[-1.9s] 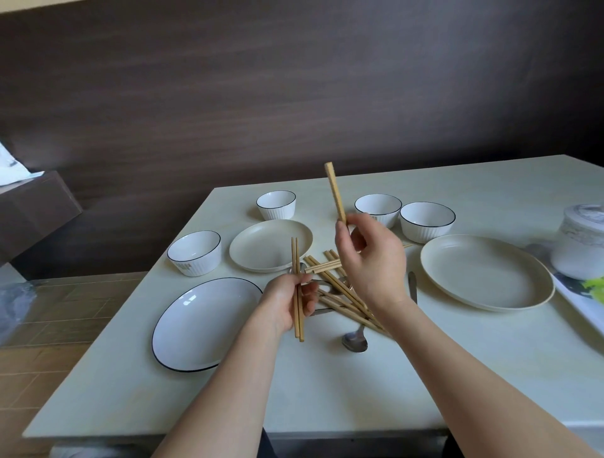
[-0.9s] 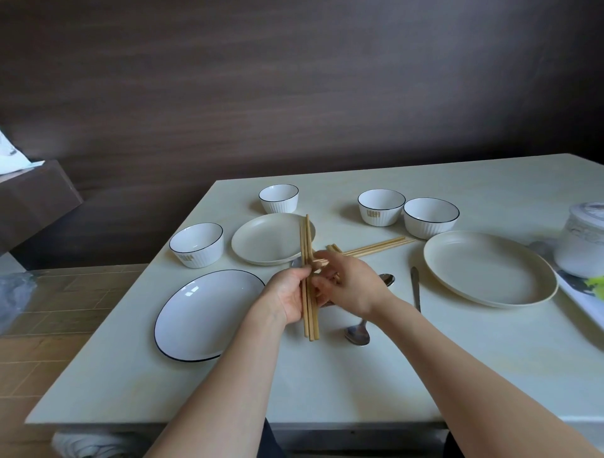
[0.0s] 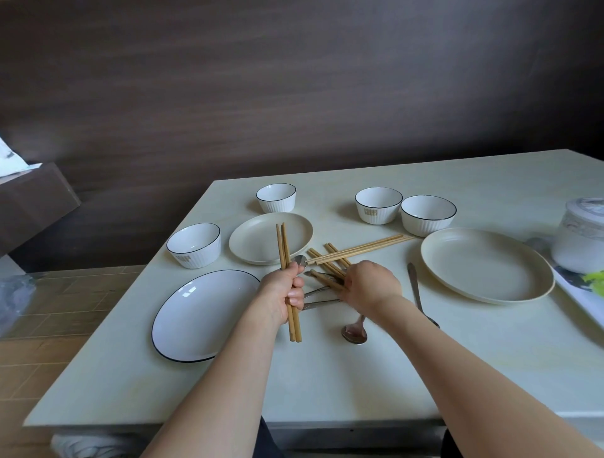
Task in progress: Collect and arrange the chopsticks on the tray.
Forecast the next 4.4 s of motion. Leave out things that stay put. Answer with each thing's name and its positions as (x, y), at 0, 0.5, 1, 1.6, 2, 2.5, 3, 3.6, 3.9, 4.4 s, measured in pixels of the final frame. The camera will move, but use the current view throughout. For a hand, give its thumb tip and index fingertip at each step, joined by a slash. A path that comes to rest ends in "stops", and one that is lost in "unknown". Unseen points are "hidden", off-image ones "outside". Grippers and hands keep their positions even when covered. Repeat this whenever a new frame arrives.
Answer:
wooden chopstick: (347, 294) (340, 208) (317, 254) (310, 274) hidden hidden hidden hidden hidden hidden
wooden chopstick: hidden hidden hidden hidden (364, 251) (364, 251) (372, 264) (339, 239) (312, 254) (294, 263)
left hand: (298, 261)/(305, 271) (306, 268)/(317, 272) (309, 263)/(322, 268) (309, 261)/(323, 263) (293, 260)/(306, 264) (296, 259)/(305, 262) (297, 265)/(303, 266) (302, 261)/(312, 263) (300, 255)/(312, 260) (300, 253)/(308, 256)
right hand: (349, 287)/(350, 286) (340, 214)/(341, 212) (321, 256)/(312, 248) (323, 284)/(301, 285) (348, 275)/(337, 266) (334, 273)/(324, 262) (357, 284)/(333, 279) (337, 257)/(324, 253) (329, 273)/(309, 268) (327, 280)/(302, 281)

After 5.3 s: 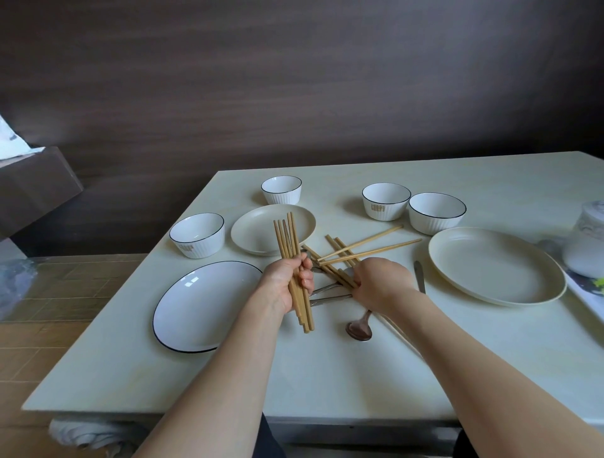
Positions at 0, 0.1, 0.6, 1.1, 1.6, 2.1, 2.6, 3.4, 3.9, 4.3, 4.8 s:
bundle of wooden chopsticks: (296, 273) (296, 273) (300, 272) (301, 271) (299, 265) (302, 266) (291, 270) (290, 271) (297, 271) (314, 273) (314, 275)
wooden chopstick: (382, 315) (379, 310) (360, 245) (343, 222) (316, 251) (313, 259) hidden hidden hidden hidden hidden
wooden chopstick: hidden hidden hidden hidden hidden hidden (348, 287) (361, 266) (346, 221) (330, 269) hidden
left hand: (305, 258)/(309, 258) (305, 258)/(309, 258) (311, 255)/(317, 258) (314, 258)/(320, 256) (305, 252)/(326, 248) (313, 251)/(320, 246) (301, 253)/(303, 257) (295, 243)/(302, 258) (307, 251)/(309, 259) (330, 253)/(335, 264) (330, 254)/(334, 264)
right hand: (368, 286)/(364, 287) (370, 283)/(367, 287) (346, 230)/(350, 232) (338, 231)/(326, 223) (330, 257)/(332, 260) (317, 275)/(325, 292) (349, 280)/(351, 281) (383, 263)/(375, 265) (368, 227)/(364, 224) (354, 246)/(341, 234) (376, 246)/(368, 228)

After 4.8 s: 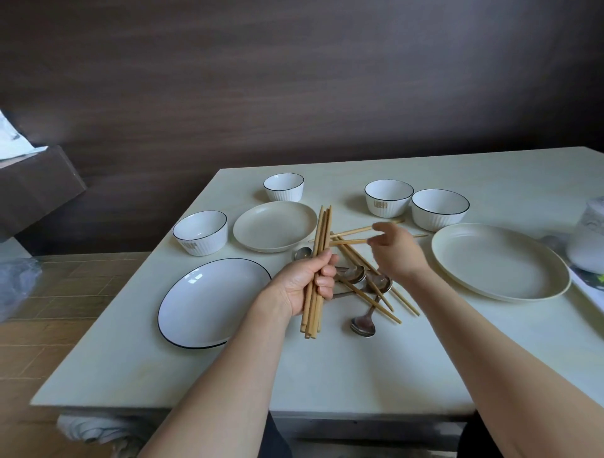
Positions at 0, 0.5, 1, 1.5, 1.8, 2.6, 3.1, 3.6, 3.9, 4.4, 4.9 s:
bundle of wooden chopsticks: (317, 272) (304, 273) (307, 272) (303, 271) (312, 270) (312, 272) (302, 266) (304, 268) (303, 266) (303, 270) (311, 265)
wooden chopstick: (377, 274) (376, 271) (394, 252) (381, 220) (348, 230) hidden hidden hidden hidden hidden hidden
wooden chopstick: (373, 240) (373, 240) (373, 240) (373, 240) (373, 240) (373, 240) (373, 240) (361, 242) (357, 234) (350, 233) (319, 250)
left hand: (333, 251)/(337, 261) (319, 252)/(319, 261) (321, 252)/(323, 260) (316, 251)/(318, 258) (329, 251)/(333, 258) (328, 246)/(330, 258) (314, 243)/(314, 254) (316, 244)/(318, 255) (315, 243)/(317, 253) (315, 247)/(322, 255) (322, 242)/(334, 249)
right hand: (379, 242)/(371, 225) (385, 269)/(381, 274) (396, 255)/(385, 245) (392, 226)/(381, 219) (361, 220)/(353, 221) (380, 242)/(361, 220) (359, 248)/(358, 230) (367, 255)/(351, 244) (366, 239)/(356, 238) (352, 231)/(350, 230) (325, 265)/(328, 267)

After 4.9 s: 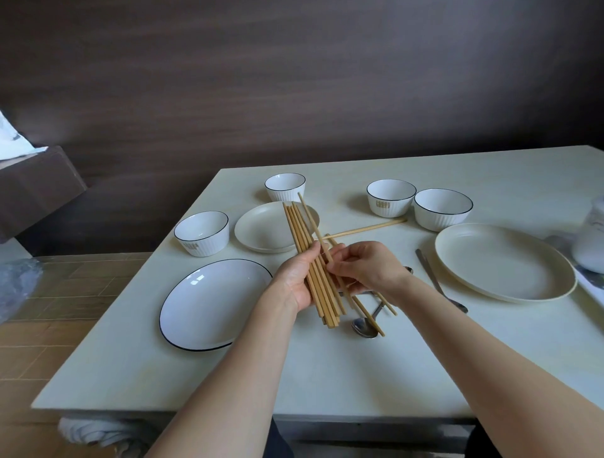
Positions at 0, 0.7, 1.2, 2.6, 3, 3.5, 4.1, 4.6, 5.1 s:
bundle of wooden chopsticks: (313, 265) (301, 268) (309, 273) (311, 274) (314, 273) (316, 269) (301, 270) (304, 277) (309, 278)
wooden chopstick: (364, 274) (364, 274) (370, 269) (388, 216) (357, 220) (331, 247) hidden hidden hidden
wooden chopstick: (351, 292) (351, 292) (351, 292) (351, 292) (351, 292) (351, 292) (351, 292) (350, 282) (364, 233)
left hand: (324, 243)/(337, 249) (315, 242)/(316, 253) (321, 250)/(324, 257) (328, 255)/(327, 261) (331, 253)/(331, 259) (329, 247)/(338, 253) (313, 243)/(311, 255) (318, 251)/(318, 260) (320, 248)/(326, 262)
right hand: (328, 266)/(331, 268) (379, 264)/(377, 268) (383, 275)/(385, 280) (391, 186)/(382, 187) (363, 243)/(358, 247) (332, 251)/(339, 254) (350, 267)/(357, 272) (355, 280)/(364, 286) (366, 240)/(370, 252)

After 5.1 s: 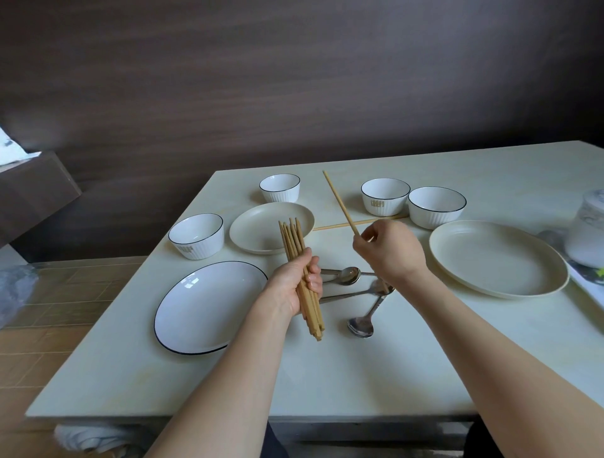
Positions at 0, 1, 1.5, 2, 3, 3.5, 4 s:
bundle of wooden chopsticks: (304, 279) (317, 282) (318, 284) (299, 274) (305, 268) (302, 270) (308, 262)
wooden chopstick: (357, 232) (344, 268) (328, 279) hidden hidden hidden hidden
wooden chopstick: (361, 222) (361, 222) (361, 222) (361, 222) (359, 240) (346, 205) (350, 239)
left hand: (315, 249)/(320, 262) (336, 254)/(337, 266) (337, 258)/(340, 264) (314, 250)/(309, 256) (321, 247)/(317, 254) (317, 249)/(315, 255) (324, 242)/(325, 245)
right hand: (360, 239)/(364, 251) (338, 239)/(342, 229) (337, 255)/(332, 239) (354, 262)/(347, 266) (354, 241)/(347, 240) (348, 205)/(344, 206) (355, 205)/(348, 208)

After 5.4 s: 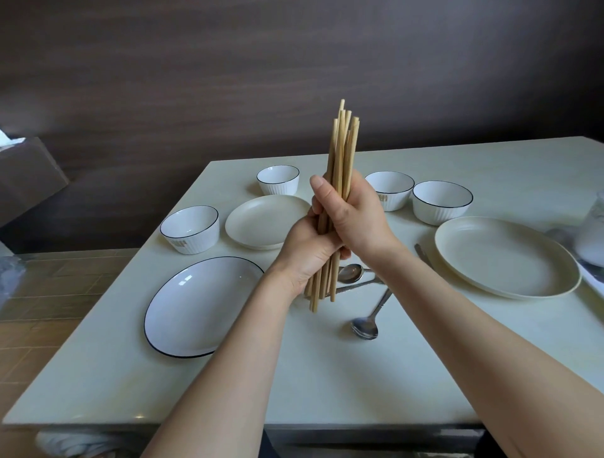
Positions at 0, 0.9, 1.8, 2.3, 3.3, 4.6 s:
bundle of wooden chopsticks: (333, 208) (342, 231) (356, 229) (355, 229) outside outside
left hand: (352, 235)/(350, 224) (357, 267)/(356, 249) (380, 276)/(368, 257) (357, 272)/(363, 268) outside outside
right hand: (313, 177)/(322, 196) (317, 221)/(330, 225) (329, 217)/(345, 228) (330, 216)/(345, 228) outside outside

